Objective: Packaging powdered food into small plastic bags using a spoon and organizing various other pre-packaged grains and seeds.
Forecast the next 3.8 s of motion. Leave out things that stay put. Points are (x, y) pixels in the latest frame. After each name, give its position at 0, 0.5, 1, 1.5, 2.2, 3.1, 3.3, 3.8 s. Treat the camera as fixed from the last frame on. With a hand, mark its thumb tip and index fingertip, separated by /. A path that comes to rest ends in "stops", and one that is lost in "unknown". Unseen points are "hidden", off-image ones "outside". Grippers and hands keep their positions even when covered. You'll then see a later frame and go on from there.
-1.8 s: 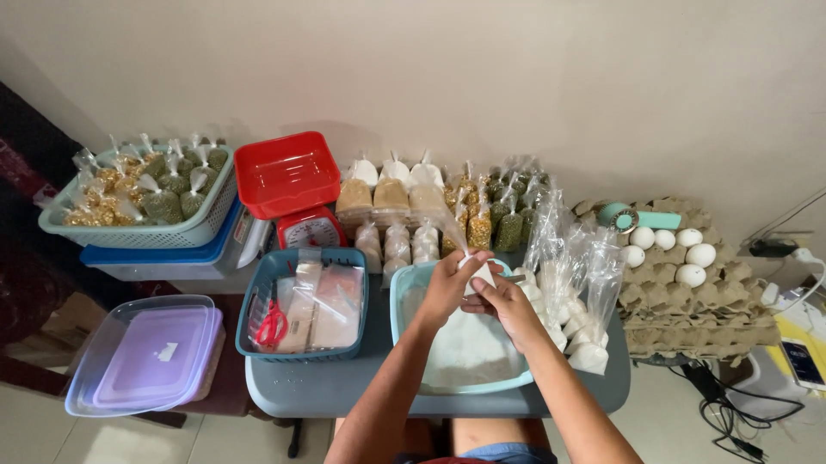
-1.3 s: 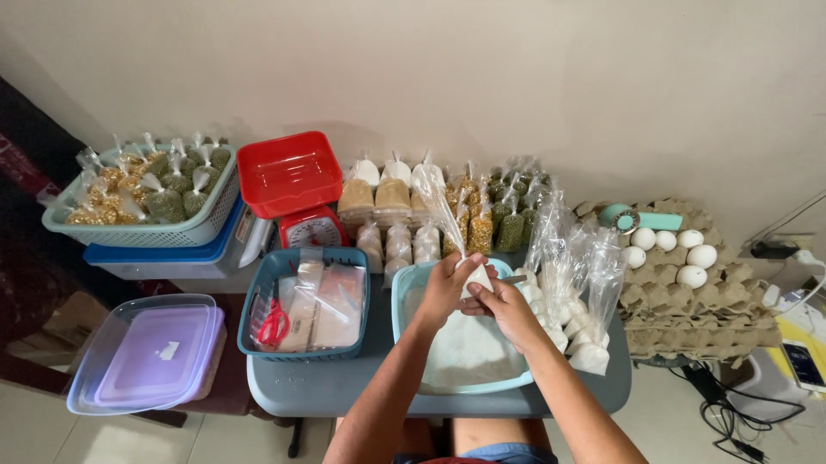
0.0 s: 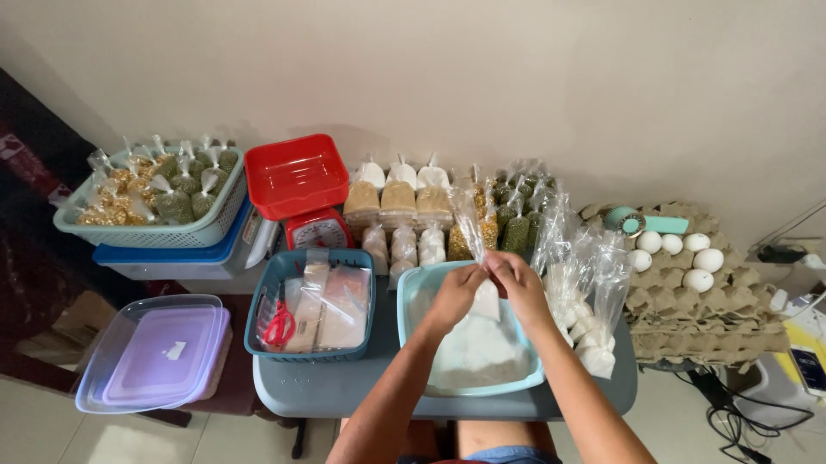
small filled bag of white powder: (484, 295) (487, 295) (525, 288) (571, 301) (571, 359) (564, 343) (565, 341) (562, 353)
left hand: (487, 267)/(494, 280) (503, 264)/(511, 277) (547, 301)/(543, 282) (602, 315)/(573, 306) (594, 329)/(579, 322) (578, 281)/(567, 288) (579, 268)/(577, 276) (525, 245)/(518, 247)
right hand: (494, 257)/(490, 254) (488, 246)/(491, 253) (526, 245)/(529, 251) (597, 322)/(610, 293) (570, 378)/(580, 363) (556, 376)/(553, 350) stops

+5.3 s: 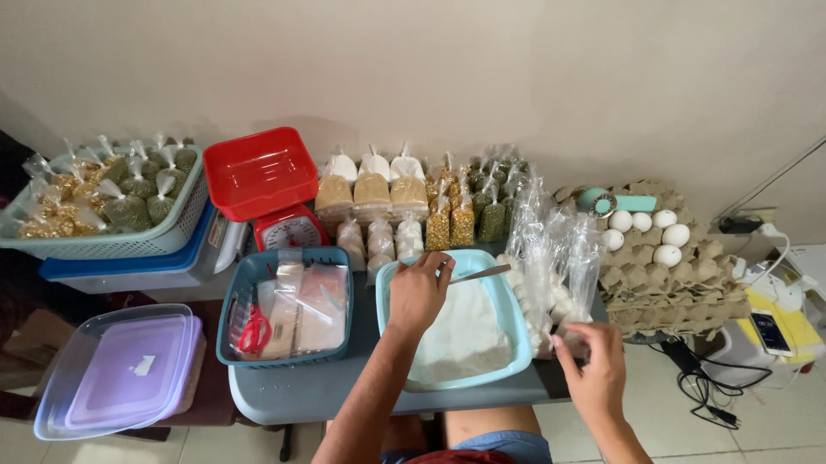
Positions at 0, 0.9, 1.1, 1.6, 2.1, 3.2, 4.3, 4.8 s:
left hand: (449, 263)/(446, 264) (449, 266)/(448, 266) (449, 266)/(447, 266) (449, 265)/(447, 265) (448, 267)/(448, 267) (557, 335)/(541, 312) (534, 294)/(520, 290) (520, 285)/(512, 287)
right hand: (555, 340)/(571, 328) (547, 294)/(549, 292) (547, 298)/(546, 290) (561, 313)/(550, 323) (603, 328)/(618, 308) (570, 340)/(587, 303) (601, 265)/(585, 268) (556, 268)/(554, 253)

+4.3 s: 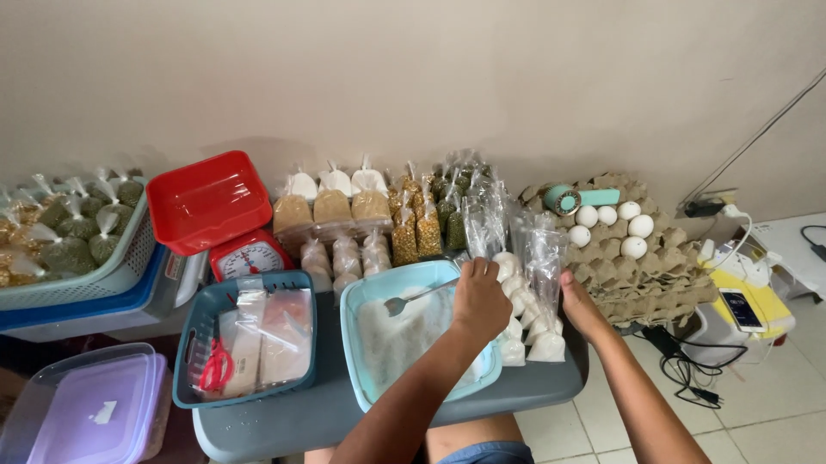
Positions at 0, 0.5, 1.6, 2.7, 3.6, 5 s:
left hand: (502, 298)/(489, 295) (488, 291)/(481, 292) (495, 290)/(494, 279) (465, 278)/(465, 282) (365, 279)/(367, 266) (218, 280)/(219, 278)
right hand: (564, 264)/(551, 267) (524, 268)/(521, 253) (542, 256)/(540, 251) (511, 332)/(541, 294) (456, 324)/(454, 305) (413, 395)/(415, 376)

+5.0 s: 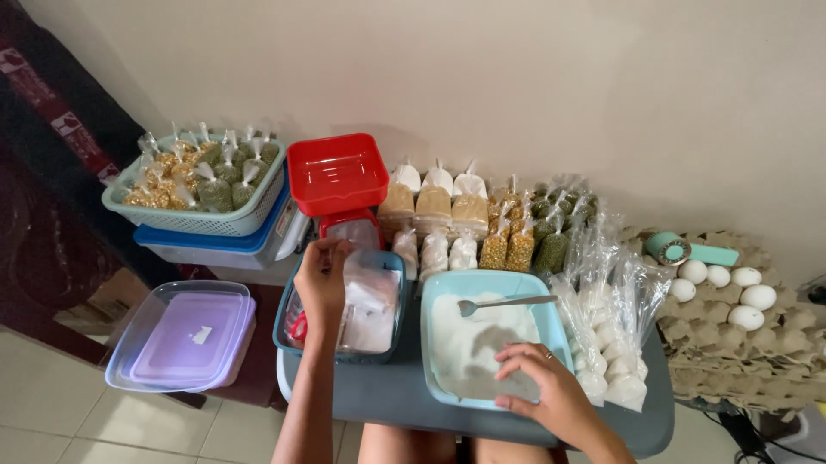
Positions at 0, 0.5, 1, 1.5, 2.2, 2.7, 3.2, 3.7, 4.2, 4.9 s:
clear plastic bag: (351, 258) (374, 259) (417, 221) (497, 226) (489, 259) (489, 263) (491, 263) (495, 265) (489, 264) (496, 263)
left hand: (340, 247)/(340, 245) (362, 257)/(370, 244) (380, 293)/(375, 287) (511, 212)/(492, 184) (483, 251)/(486, 247) (478, 261)/(479, 257) (480, 264)/(480, 255) (488, 264)/(492, 261) (478, 261)/(482, 257) (487, 266)/(488, 260)
right hand: (494, 402)/(499, 384) (424, 290)/(430, 238) (461, 173)/(457, 167) (511, 190)/(515, 187) (502, 255)/(498, 245) (500, 262)/(492, 248) (501, 261)/(495, 247) (501, 260)/(502, 253) (491, 270)/(492, 256) (499, 262)/(500, 256)

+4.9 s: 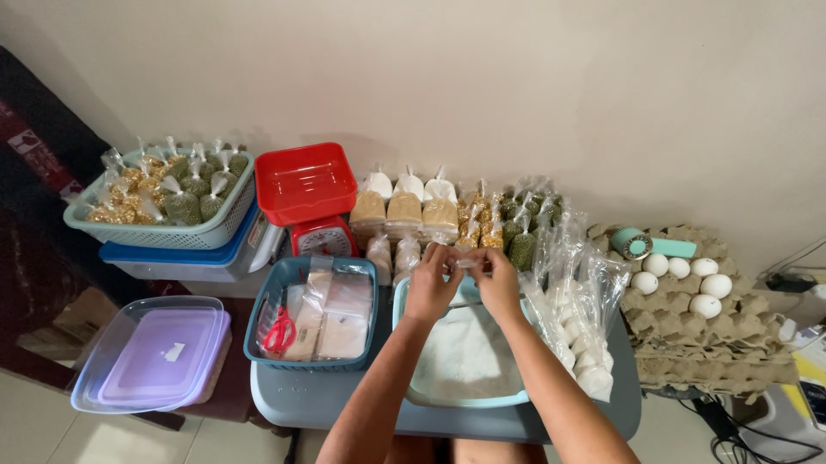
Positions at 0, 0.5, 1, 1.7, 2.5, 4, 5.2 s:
clear plastic bag: (465, 264) (461, 263) (456, 261) (458, 257) (459, 262) (393, 257) (419, 286)
metal spoon: (466, 304) (466, 304) (466, 304) (466, 304) (466, 304) (465, 305) (481, 317)
left hand: (455, 267)/(456, 261) (453, 260)/(450, 253) (445, 252)/(445, 249) (453, 252)/(454, 250) (461, 271)/(452, 257) (399, 265)/(405, 257) (423, 294)/(426, 279)
right hand: (468, 263)/(468, 257) (462, 262)/(463, 254) (460, 268)/(460, 253) (467, 257)/(466, 249) (467, 266)/(478, 250) (489, 299)/(486, 287) (503, 320)/(497, 315)

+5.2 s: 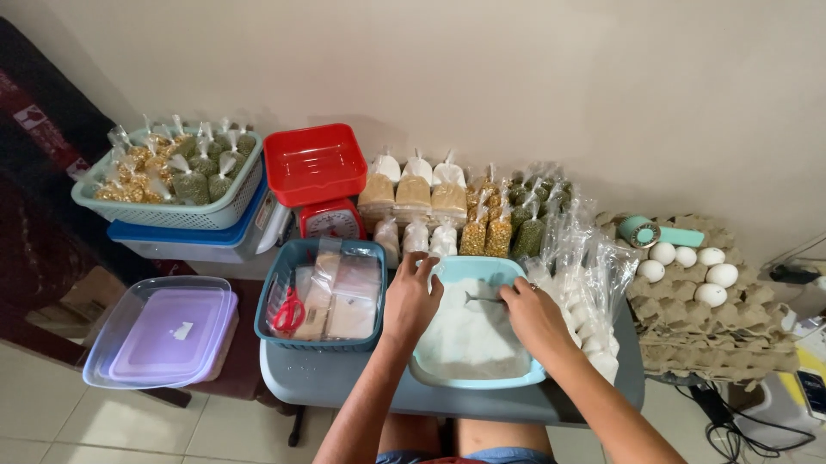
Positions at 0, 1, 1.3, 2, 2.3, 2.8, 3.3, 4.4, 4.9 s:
clear plastic bag: (427, 268) (433, 272) (436, 273) (448, 283) (446, 277) (426, 266) (431, 272) stops
metal spoon: (490, 299) (499, 289) (490, 280) (469, 276) (461, 272) (514, 268) (501, 297) (496, 292) (485, 275)
left hand: (432, 277)/(434, 262) (434, 281)/(442, 261) (438, 284)/(444, 262) (447, 291)/(451, 266) (447, 285)/(447, 260) (426, 274)/(427, 247) (435, 278)/(437, 258) stops
right hand: (510, 304)/(504, 299) (529, 302)/(526, 296) (519, 291)/(516, 286) (485, 270)/(483, 275) (480, 264)/(480, 274) (550, 262)/(544, 270) (514, 301)/(513, 301) (522, 305)/(519, 298) (514, 287)/(510, 280)

